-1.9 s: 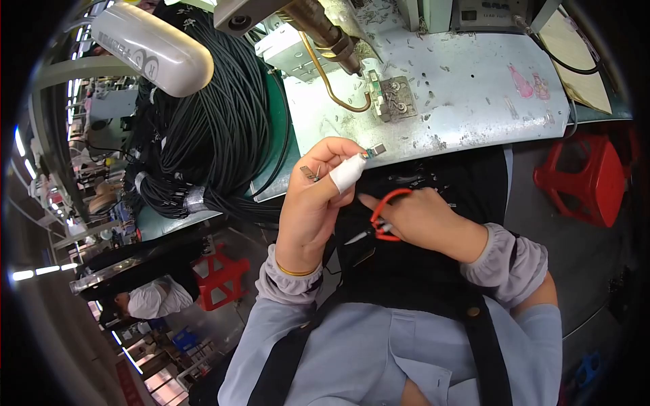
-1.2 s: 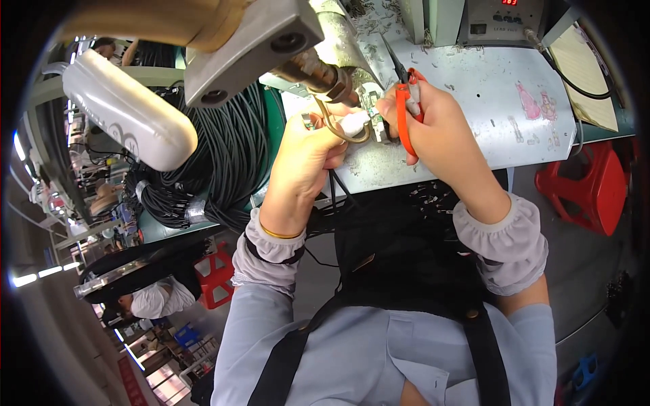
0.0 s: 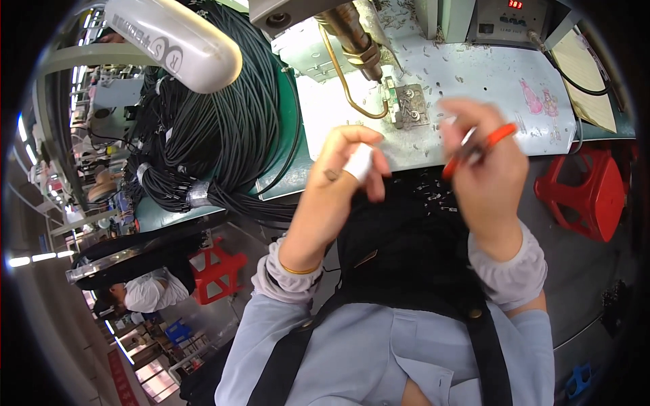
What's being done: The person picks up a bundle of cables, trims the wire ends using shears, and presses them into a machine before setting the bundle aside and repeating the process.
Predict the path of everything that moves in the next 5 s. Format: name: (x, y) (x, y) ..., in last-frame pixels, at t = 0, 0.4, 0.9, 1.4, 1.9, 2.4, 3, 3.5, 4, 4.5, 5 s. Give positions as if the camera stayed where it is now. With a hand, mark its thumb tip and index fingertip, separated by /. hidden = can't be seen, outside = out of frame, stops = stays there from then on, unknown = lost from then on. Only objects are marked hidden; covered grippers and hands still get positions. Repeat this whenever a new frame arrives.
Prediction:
red-handled shears: (472, 150) (454, 178) (453, 178) (442, 188) (419, 227) (450, 191) (452, 213) (452, 200) (446, 214) (457, 207) (424, 206)
black cable with metal connector: (333, 177) (393, 189) (403, 189) (397, 201) (372, 193) (397, 189) (384, 193) (392, 191) (401, 189) (401, 188) (382, 193)
left hand: (375, 156)/(382, 137) (393, 201)/(398, 188) (404, 192)/(404, 185) (393, 204)/(393, 191) (390, 199)/(378, 171) (392, 200)/(386, 176) (392, 195)/(391, 183) (395, 197)/(393, 182) (396, 197)/(397, 179) (397, 199)/(397, 185) (395, 198)/(392, 179)
right hand: (444, 126)/(449, 114) (420, 182)/(423, 171) (425, 167)/(418, 188) (405, 206)/(409, 206) (422, 200)/(396, 180) (415, 194)/(409, 170) (423, 197)/(415, 182) (416, 189)/(418, 182) (420, 195)/(420, 189) (418, 201)/(430, 201) (408, 213)/(433, 213)

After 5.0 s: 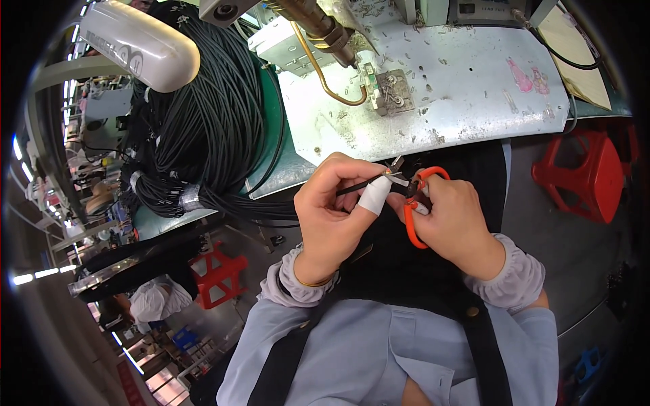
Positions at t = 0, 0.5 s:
red-handled shears: (415, 195) (443, 125)
black cable with metal connector: (368, 183) (343, 126)
left hand: (382, 187)/(376, 168) (352, 100)/(360, 96)
right hand: (399, 202)/(425, 201) (406, 118)/(414, 136)

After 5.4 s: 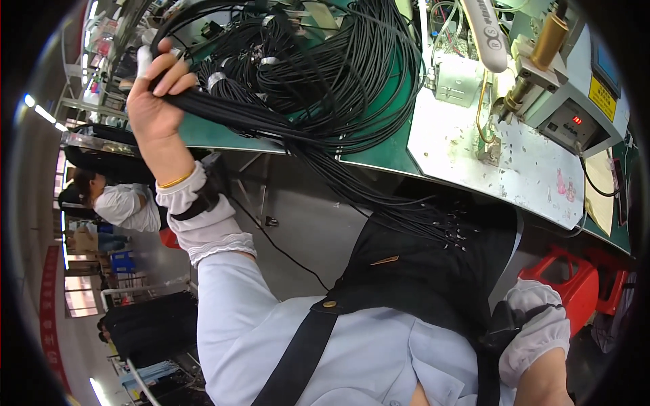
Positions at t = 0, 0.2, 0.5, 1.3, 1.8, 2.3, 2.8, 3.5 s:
red-handled shears: hidden hidden (342, 146) (331, 232) (409, 217) (422, 230) (454, 235) (491, 252)
bundle of black cables with connectors: (229, 112) (244, 114) (274, 182) (266, 173) (377, 184) (395, 193) (395, 183) (442, 217)
left hand: (148, 58)/(168, 40) (167, 73)/(181, 58) (230, 122)/(243, 107) (235, 139)/(252, 114) (384, 203)/(390, 175) (408, 199)/(420, 187) (418, 185)/(426, 181) (455, 231)/(463, 220)

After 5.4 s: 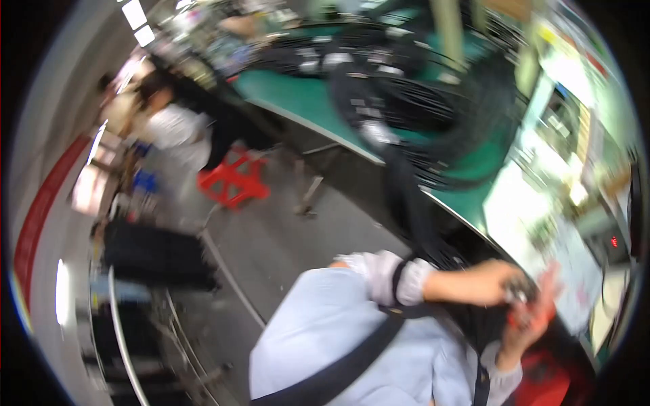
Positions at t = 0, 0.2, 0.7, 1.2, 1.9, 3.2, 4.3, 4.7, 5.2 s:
red-handled shears: (520, 317) (521, 294) (523, 287) (525, 279) (506, 287) (525, 300) (551, 250) (551, 232) (546, 232)
bundle of black cables with connectors: (508, 290) (498, 273) (493, 248) (498, 243) (496, 239) (492, 239) (517, 219) (520, 211) (516, 226)
left hand: (510, 306)/(523, 297) (502, 287)/(508, 274) (506, 267)/(509, 257) (503, 265)/(506, 258) (506, 258)/(505, 256) (503, 265)/(506, 260) (537, 221)/(535, 219) stops
right hand: (516, 306)/(529, 285) (507, 283)/(522, 259) (517, 269)/(514, 270) (522, 262)/(506, 277) (508, 270)/(514, 267) (515, 277)/(516, 278) (547, 240)/(541, 247) (545, 226)/(541, 227) (541, 229)/(538, 229)

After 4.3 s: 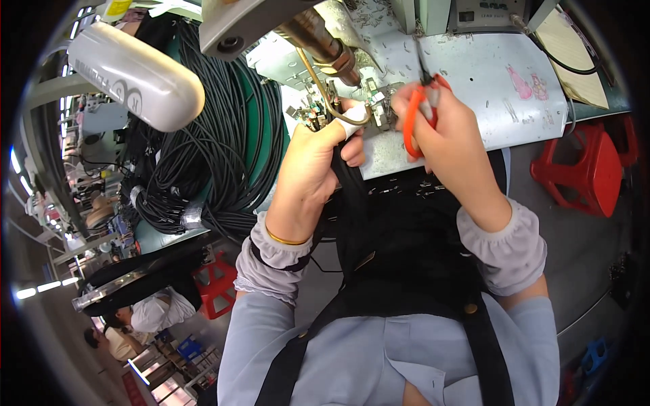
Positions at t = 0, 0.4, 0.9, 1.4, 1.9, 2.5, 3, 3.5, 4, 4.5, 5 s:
red-handled shears: (421, 104) (400, 85) (396, 91) (426, 138) (449, 178) (462, 213) (421, 185) (435, 191) (430, 172) (410, 217) (414, 236)
bundle of black cables with connectors: (333, 142) (325, 132) (338, 154) (325, 164) (315, 211) (323, 220) (322, 217) (362, 215) (337, 212) (326, 189) (329, 201)
left hand: (357, 112)/(358, 106) (354, 104)/(355, 105) (351, 107)/(351, 109) (354, 163)/(359, 148) (365, 218)/(368, 196) (370, 216)/(367, 194) (370, 210)/(365, 187) (395, 212)/(401, 193) (376, 201)/(372, 188) (362, 202)/(361, 187) (376, 207)/(371, 193)
right hand: (400, 105)/(407, 115) (382, 93)/(383, 97) (382, 100)/(384, 101) (394, 133)/(397, 145) (400, 177)/(400, 196) (402, 207)/(399, 174) (428, 179)/(429, 170) (396, 187)/(392, 180) (397, 171)/(407, 190) (390, 200)/(389, 183) (405, 198)/(396, 189)

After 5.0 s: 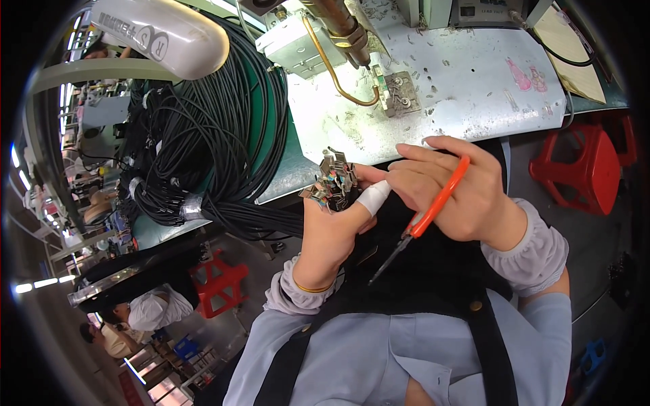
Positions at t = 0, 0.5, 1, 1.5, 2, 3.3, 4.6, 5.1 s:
red-handled shears: (421, 220) (419, 219) (436, 191) (407, 200) (427, 182) (419, 91) (426, 170) (425, 211)
bundle of black cables with connectors: (334, 186) (335, 197) (337, 200) (323, 206) (323, 138) (328, 121) (328, 185) (333, 174)
left hand: (382, 193)/(376, 179) (376, 192)/(366, 179) (374, 189)/(364, 176) (367, 193)/(362, 180) (364, 139)/(364, 132) (357, 105)/(359, 102) (380, 193)/(373, 180) (378, 186)/(372, 174)
right hand: (411, 182)/(402, 172) (409, 181)/(397, 164) (398, 190)/(396, 178) (392, 209)/(409, 194) (396, 171)/(409, 178) (396, 96)/(397, 98) (389, 187)/(397, 199) (411, 178)/(394, 164)

